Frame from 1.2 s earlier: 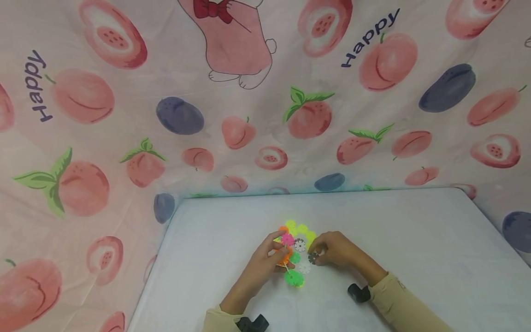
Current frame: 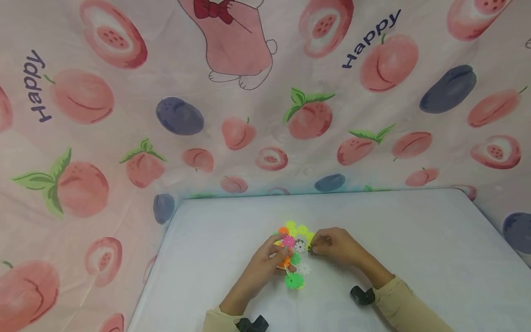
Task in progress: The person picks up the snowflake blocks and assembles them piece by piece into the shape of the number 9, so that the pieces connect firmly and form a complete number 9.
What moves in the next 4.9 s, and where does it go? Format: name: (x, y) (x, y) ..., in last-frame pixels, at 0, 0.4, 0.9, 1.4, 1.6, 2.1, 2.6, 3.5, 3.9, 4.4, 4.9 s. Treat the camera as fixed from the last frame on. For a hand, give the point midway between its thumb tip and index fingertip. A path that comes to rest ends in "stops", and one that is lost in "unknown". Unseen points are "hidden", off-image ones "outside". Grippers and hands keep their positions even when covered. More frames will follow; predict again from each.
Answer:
brown snowflake block: (310, 247) (309, 246) (305, 244) (304, 243) (303, 244) (303, 244) (303, 246) (301, 242) stops

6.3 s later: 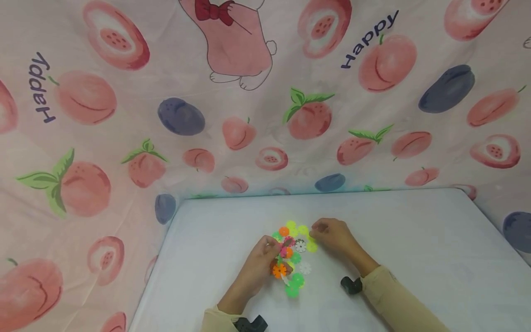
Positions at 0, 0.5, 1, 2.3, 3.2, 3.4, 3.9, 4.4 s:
yellow snowflake block: (311, 237) (312, 236) (314, 236) (304, 243) (301, 247) stops
right hand: (313, 231) (314, 236) (317, 238) (306, 242) (303, 247) stops

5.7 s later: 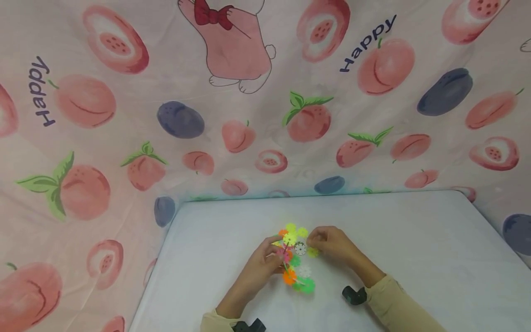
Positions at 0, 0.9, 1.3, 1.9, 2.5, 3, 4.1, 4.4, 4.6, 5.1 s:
multicolored snowflake block assembly: (288, 265) (289, 268) (289, 271) (288, 274) (287, 275) (287, 275) (283, 273) (280, 269) stops
yellow snowflake block: (290, 239) (286, 243) (285, 245) (287, 249) (289, 250) (292, 249) (287, 248) (282, 244) stops
yellow snowflake block: (313, 252) (312, 250) (310, 250) (302, 247) (299, 248) (301, 246) (297, 244) (292, 242) hidden hidden
right hand: (309, 242) (314, 252) (311, 252) (304, 246) (302, 248) (304, 249) (301, 244) (301, 247) (301, 254) (306, 272)

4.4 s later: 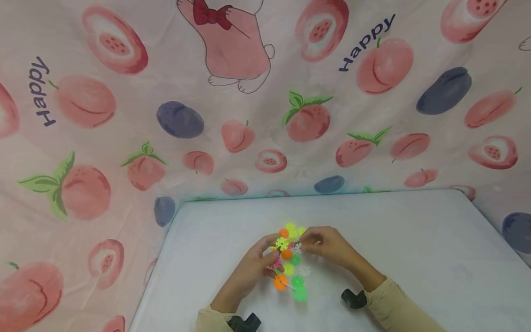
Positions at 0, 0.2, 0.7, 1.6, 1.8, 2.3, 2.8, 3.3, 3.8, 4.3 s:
white snowflake block: (304, 271) (304, 271) (304, 271) (304, 261) (304, 257) (300, 245) stops
right hand: (301, 246) (301, 253) (306, 272) (306, 257) (307, 254) (303, 243) stops

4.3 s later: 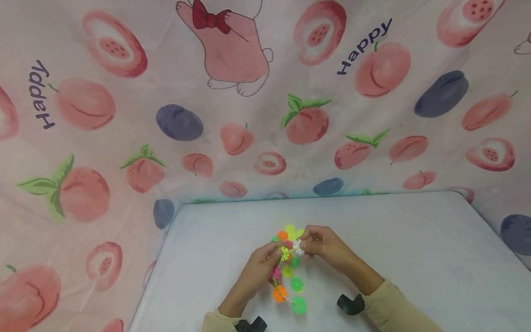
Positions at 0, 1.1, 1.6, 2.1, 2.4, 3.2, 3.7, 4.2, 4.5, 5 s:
multicolored snowflake block assembly: (278, 277) (276, 279) (280, 281) (282, 283) (283, 284) (282, 282) (282, 285) stops
yellow snowflake block: (285, 254) (277, 257) (276, 263) (277, 265) (278, 265) (278, 268) (280, 270) stops
white snowflake block: (298, 248) (287, 246) (283, 247) (283, 248) (283, 249) (282, 248) (285, 250) stops
yellow snowflake block: (300, 232) (300, 232) (302, 232) (302, 237) (304, 239) (302, 244) (298, 248) stops
right hand: (301, 246) (299, 230) (302, 231) (304, 237) (306, 239) (305, 242) (301, 247) (300, 248) (299, 250) (298, 252)

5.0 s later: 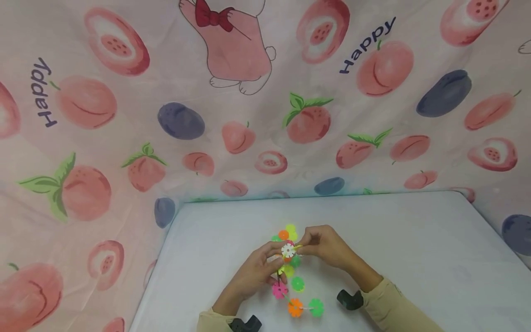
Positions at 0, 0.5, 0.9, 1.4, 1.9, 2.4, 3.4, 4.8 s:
white snowflake block: (288, 250) (288, 250) (286, 252) (281, 250) (277, 246) (278, 248) (278, 252) (283, 256)
left hand: (289, 251) (289, 249) (287, 248) (282, 246) (278, 244) (279, 246) (279, 251) (284, 252)
right hand: (299, 251) (298, 251) (295, 250) (300, 241) (301, 251) (305, 252) (307, 239) (301, 246)

